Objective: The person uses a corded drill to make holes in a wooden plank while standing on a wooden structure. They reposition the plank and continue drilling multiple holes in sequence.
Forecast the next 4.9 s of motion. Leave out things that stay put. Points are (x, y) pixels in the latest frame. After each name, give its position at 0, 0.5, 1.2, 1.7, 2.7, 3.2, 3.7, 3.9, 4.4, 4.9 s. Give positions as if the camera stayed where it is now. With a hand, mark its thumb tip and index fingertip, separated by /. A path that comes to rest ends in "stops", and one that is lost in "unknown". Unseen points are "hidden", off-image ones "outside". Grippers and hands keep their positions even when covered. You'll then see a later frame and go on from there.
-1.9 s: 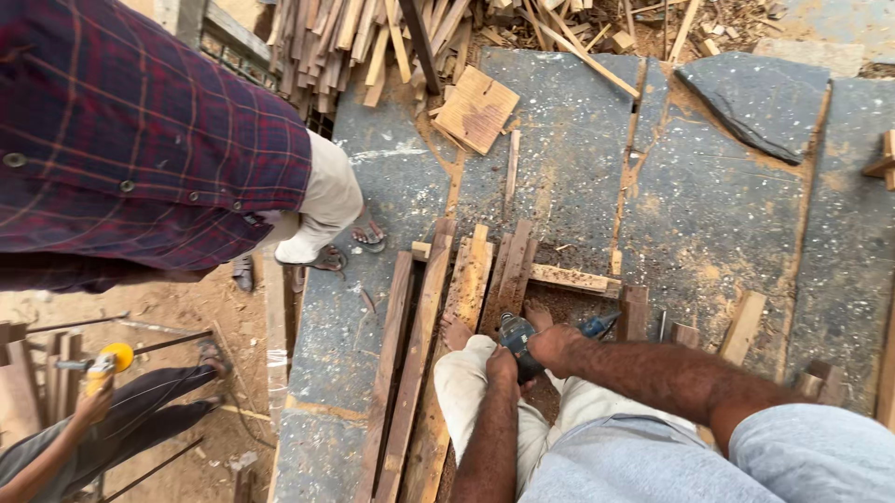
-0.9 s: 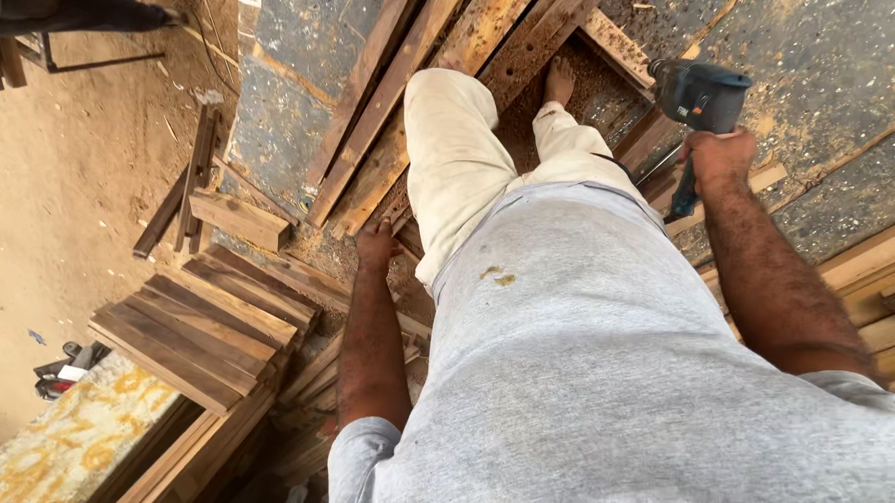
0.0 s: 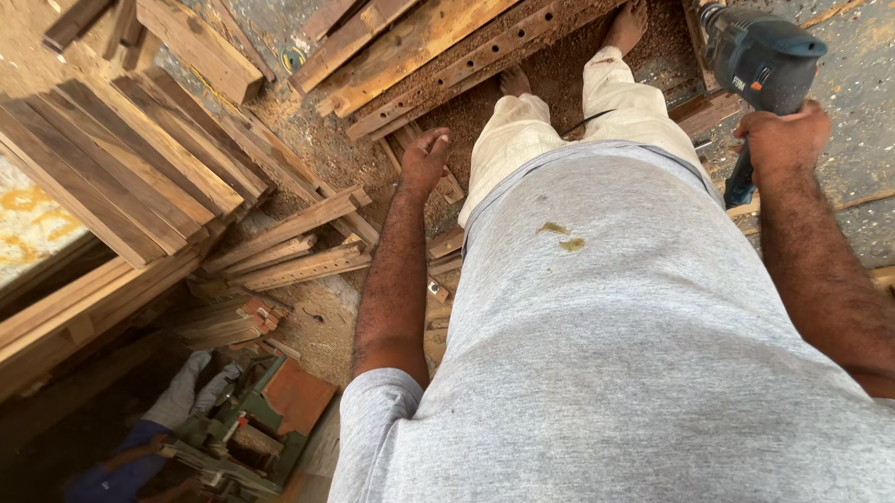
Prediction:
blue corded power drill: (762, 64) (770, 84) (761, 57) (788, 46) (810, 114) (817, 118) (823, 122) (817, 117) (817, 111) (818, 106)
long wooden plank with drilled holes: (496, 45) (496, 45) (496, 45) (496, 45) (496, 45) (504, 40) (512, 36) (506, 28) (546, 35) (588, 68)
left hand: (445, 138)/(447, 130) (446, 166)/(449, 160) (474, 166)/(475, 159) (495, 130)/(497, 127) (577, 30)/outside unknown
right hand: (743, 126)/(775, 108) (765, 143)/(781, 128) (779, 122)/(790, 102) (789, 111)/(818, 91) (804, 130)/(823, 109) unknown

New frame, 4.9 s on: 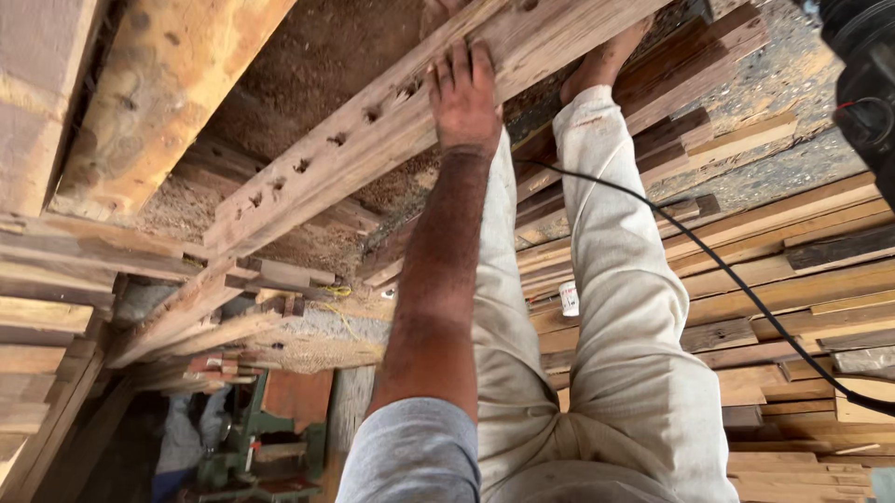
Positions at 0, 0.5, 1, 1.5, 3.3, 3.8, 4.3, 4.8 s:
blue corded power drill: (868, 95) (864, 102) (874, 122) (889, 154) hidden (841, 120) hidden hidden
long wooden plank with drilled holes: (482, 67) (484, 74) (493, 73) (507, 60) (486, 86) (485, 81) stops
left hand: (479, 104)/(469, 51) (493, 93)/(483, 46) (496, 90)/(489, 53) (489, 92)/(492, 52) (496, 94)/(492, 55) (499, 91)/(493, 51) (497, 95)/(495, 51) (491, 97)/(494, 47)

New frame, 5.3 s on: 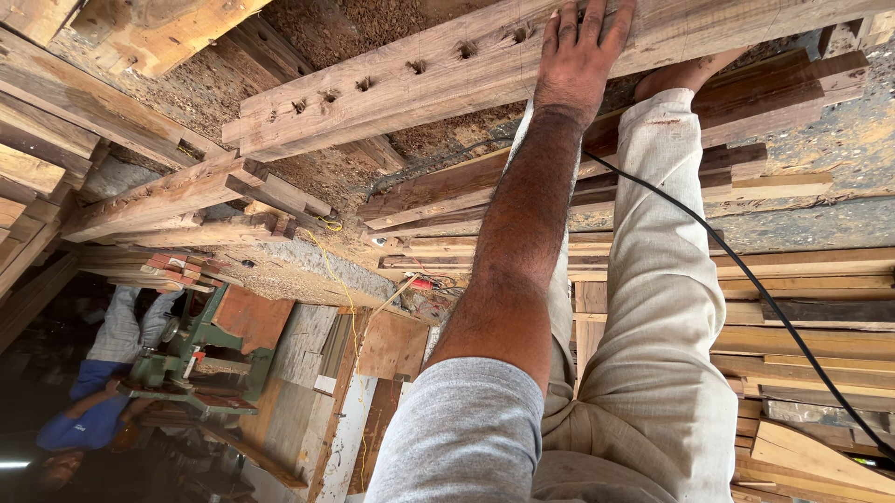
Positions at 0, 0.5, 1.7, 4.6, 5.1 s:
long wooden plank with drilled holes: (597, 31) (599, 30) (600, 32) (584, 27) outside
left hand: (587, 53)/outside (594, 51)/outside (587, 55)/(616, 1) (498, 67)/(486, 10) (570, 34)/outside

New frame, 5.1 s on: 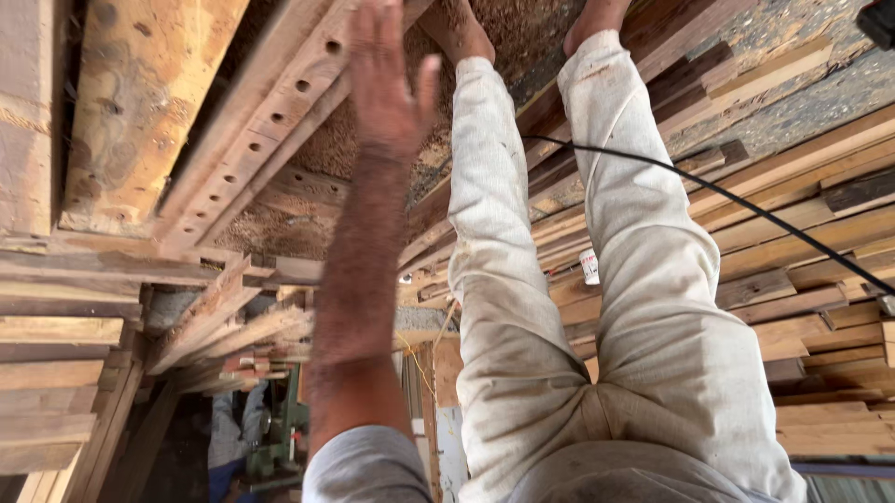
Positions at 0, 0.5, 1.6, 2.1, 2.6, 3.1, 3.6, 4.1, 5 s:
blue corded power drill: hidden outside outside outside (720, 259) (705, 248) (701, 250) (702, 248) (611, 248)
left hand: (434, 47)/outside (494, 138)/(483, 106) (739, 407)/(728, 352) (726, 231)/(699, 190) (706, 240)/(650, 185) (672, 223)/(609, 156) (662, 221)/(600, 157) (663, 216)/(602, 152) (675, 319)/(632, 252)

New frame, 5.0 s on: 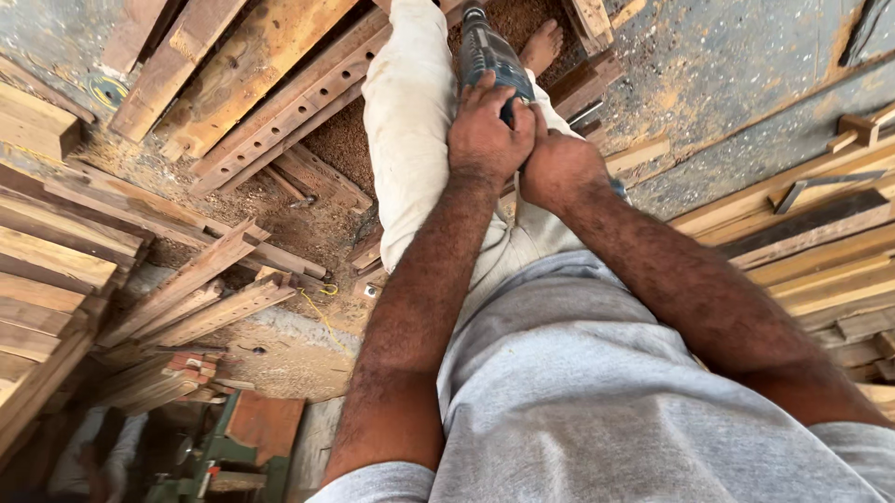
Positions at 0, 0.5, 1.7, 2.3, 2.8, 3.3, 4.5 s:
blue corded power drill: (492, 70) (504, 62) stops
left hand: (518, 107)/(505, 89) (512, 85)/(493, 63) (504, 86)/(507, 73) stops

